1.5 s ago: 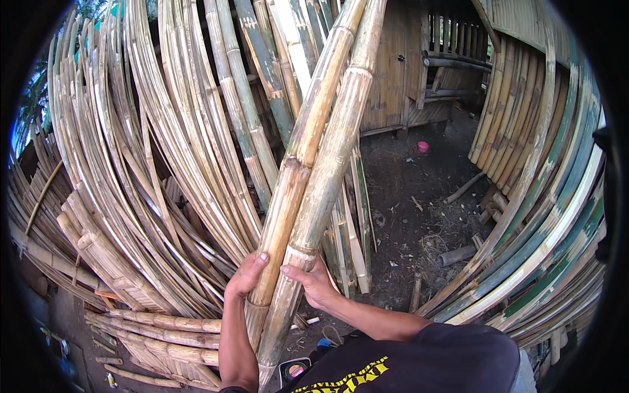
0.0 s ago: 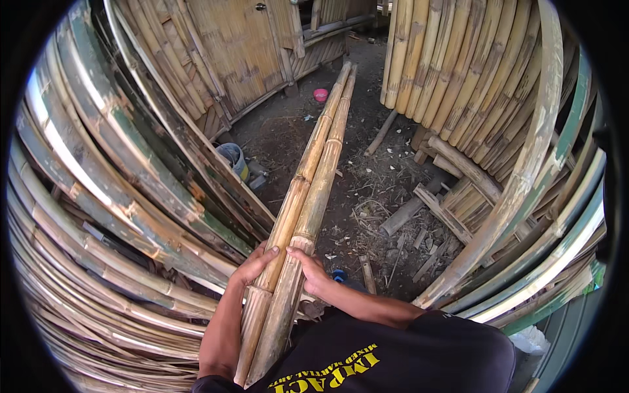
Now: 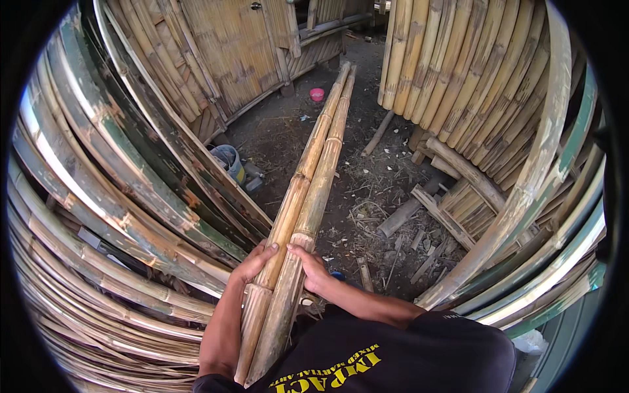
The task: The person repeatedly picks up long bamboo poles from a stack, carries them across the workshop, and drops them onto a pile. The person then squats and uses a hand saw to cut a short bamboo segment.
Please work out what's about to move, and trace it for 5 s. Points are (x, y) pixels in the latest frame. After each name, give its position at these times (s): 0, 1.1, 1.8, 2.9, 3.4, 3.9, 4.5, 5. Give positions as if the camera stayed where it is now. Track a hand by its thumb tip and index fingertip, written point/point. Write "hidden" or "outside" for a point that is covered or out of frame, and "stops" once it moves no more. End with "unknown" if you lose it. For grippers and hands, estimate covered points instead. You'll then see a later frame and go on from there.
pair of yellow-brown bamboo poles: (303, 209) (328, 65) (348, 36) (382, 10) (388, 2) outside outside outside
left hand: (275, 250)/(277, 245) (315, 70)/(320, 79) (335, 37)/(336, 44) (379, 13)/(373, 15) (387, 5)/(380, 3) outside outside outside
right hand: (288, 252)/(286, 253) (322, 70)/(320, 76) (341, 36)/(339, 41) (380, 14)/(379, 16) (388, 5)/(387, 6) outside outside outside

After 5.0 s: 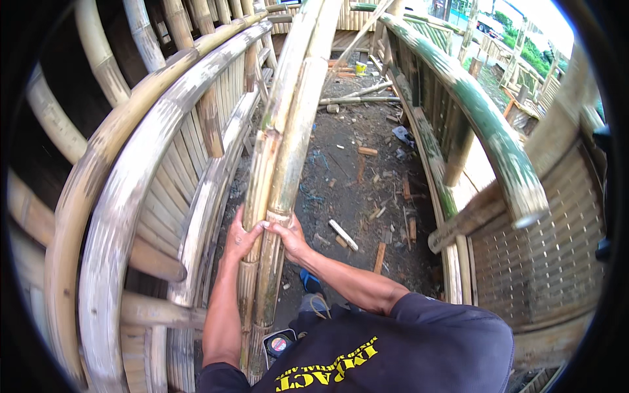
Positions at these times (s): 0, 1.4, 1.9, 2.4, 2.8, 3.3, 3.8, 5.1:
pair of yellow-brown bamboo poles: (276, 172) (315, 74) (329, 72) (342, 70) (319, 67) (319, 67) (319, 67) hidden
left hand: (264, 225)/(244, 203) (307, 79)/(302, 80) (320, 75)/(317, 78) (335, 70)/(329, 71) (337, 62)/(336, 61) (300, 88)/(297, 90) (297, 83)/(293, 87) (335, 240)/(332, 244)
right hand: (267, 225)/(274, 208) (309, 79)/(311, 83) (322, 78)/(326, 84) (337, 76)/(339, 81) (344, 68)/(344, 72) (297, 82)/(296, 84) (299, 86)/(299, 90) (302, 255)/(305, 257)

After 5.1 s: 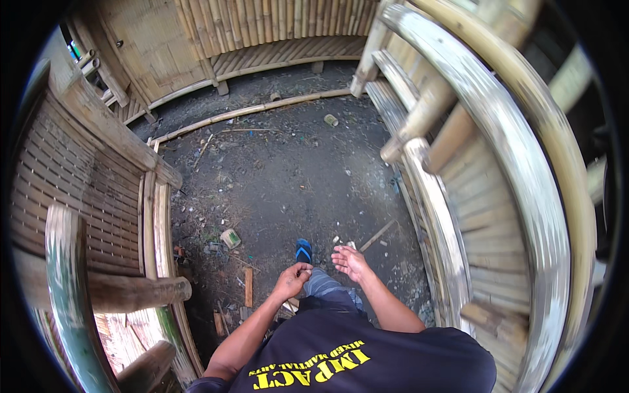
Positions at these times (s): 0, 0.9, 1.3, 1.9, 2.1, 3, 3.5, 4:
left hand: (307, 272)/(309, 269) (275, 84)/(277, 87) (309, 55)/(311, 58) (363, 51)/(364, 55) (385, 57)/(385, 62) (459, 62)/(458, 64) (473, 59)/(473, 61) (468, 51)/(468, 53)
right hand: (338, 247)/(334, 248) (289, 73)/(288, 77) (320, 43)/(320, 47) (375, 50)/(373, 54) (395, 62)/(392, 64) (465, 60)/(463, 61) (475, 60)/(473, 61) (472, 51)/(471, 53)

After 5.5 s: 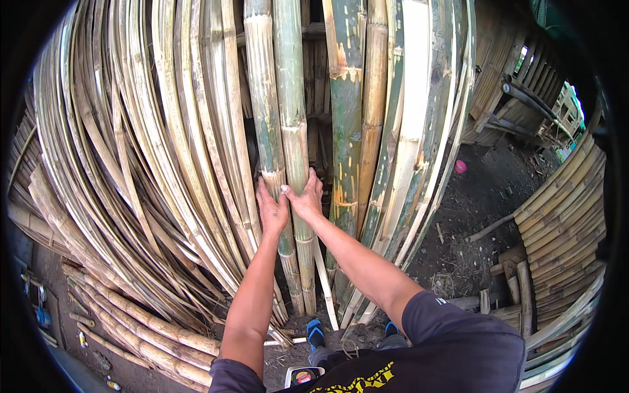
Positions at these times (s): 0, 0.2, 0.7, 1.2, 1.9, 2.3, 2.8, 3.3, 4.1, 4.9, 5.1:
pair of pale green bamboo poles: (281, 128) (283, 128) (277, 117) (306, 134) (518, 177) (470, 256) (375, 379) (351, 348) (418, 332) (482, 238) (482, 213)
left hand: (283, 192)/(260, 178) (287, 186)/(265, 172) (287, 213)/(271, 197) (307, 245)/(279, 209) (441, 322)/(412, 283) outside/(342, 360) outside outside/(281, 390) (384, 365)/(373, 356) (474, 244)/(456, 243) (472, 216)/(458, 220)
right hand: (283, 186)/(313, 168) (287, 178)/(309, 166) (294, 209)/(302, 188) (318, 233)/(338, 194) (482, 309)/(460, 243) (381, 375)/(384, 340) outside/(347, 385) outside (407, 358)/(387, 351) (480, 245)/(465, 247) (482, 217)/(470, 220)

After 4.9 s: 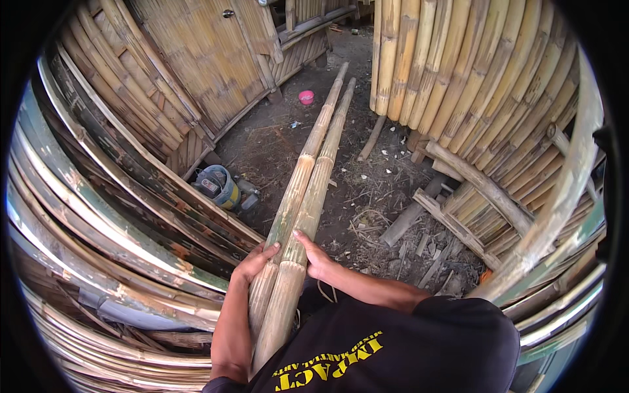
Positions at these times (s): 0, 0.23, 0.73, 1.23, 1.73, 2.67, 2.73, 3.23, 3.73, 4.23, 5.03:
pair of pale green bamboo poles: (299, 214) (297, 165) (306, 89) (312, 51) (340, 29) outside outside outside outside outside outside
left hand: (278, 245)/(273, 244) (279, 191)/(279, 198) (294, 103)/(291, 112) (305, 58)/(305, 66) (333, 34)/(332, 39) (364, 2)/(359, 2) (365, 2)/(360, 2) outside outside outside outside
right hand: (295, 232)/(288, 238) (294, 179)/(290, 189) (305, 96)/(300, 105) (312, 58)/(307, 64) (338, 34)/(334, 40) outside/(367, 3) outside/(368, 2) outside outside outside outside

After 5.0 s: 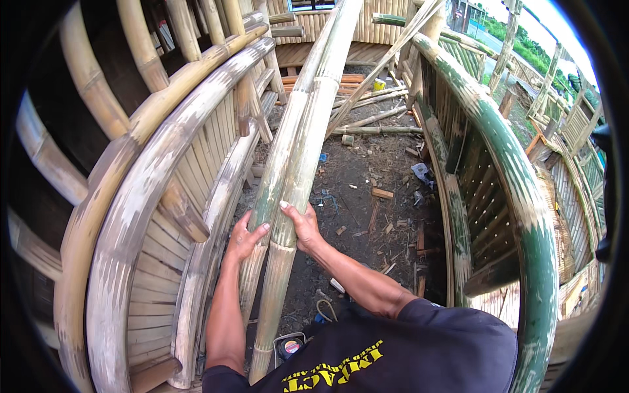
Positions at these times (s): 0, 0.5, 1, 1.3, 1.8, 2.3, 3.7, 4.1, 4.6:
pair of pale green bamboo poles: (291, 172) (311, 143) (323, 126) (333, 123) (340, 122) (358, 119) (333, 108) stops
left hand: (269, 227)/(259, 210) (302, 144)/(295, 140) (310, 121)/(305, 119) (316, 114)/(311, 113) (322, 109)/(317, 109) (342, 103)/(338, 103) (341, 98)/(341, 97) (301, 125)/(298, 124) (299, 122)/(293, 125)
right hand: (284, 206)/(287, 197) (314, 129)/(313, 133) (317, 110)/(320, 116) (323, 110)/(326, 116) (331, 109)/(336, 117) (349, 102)/(350, 109) (339, 109)/(339, 113) (307, 107)/(306, 110) (298, 120)/(296, 123)

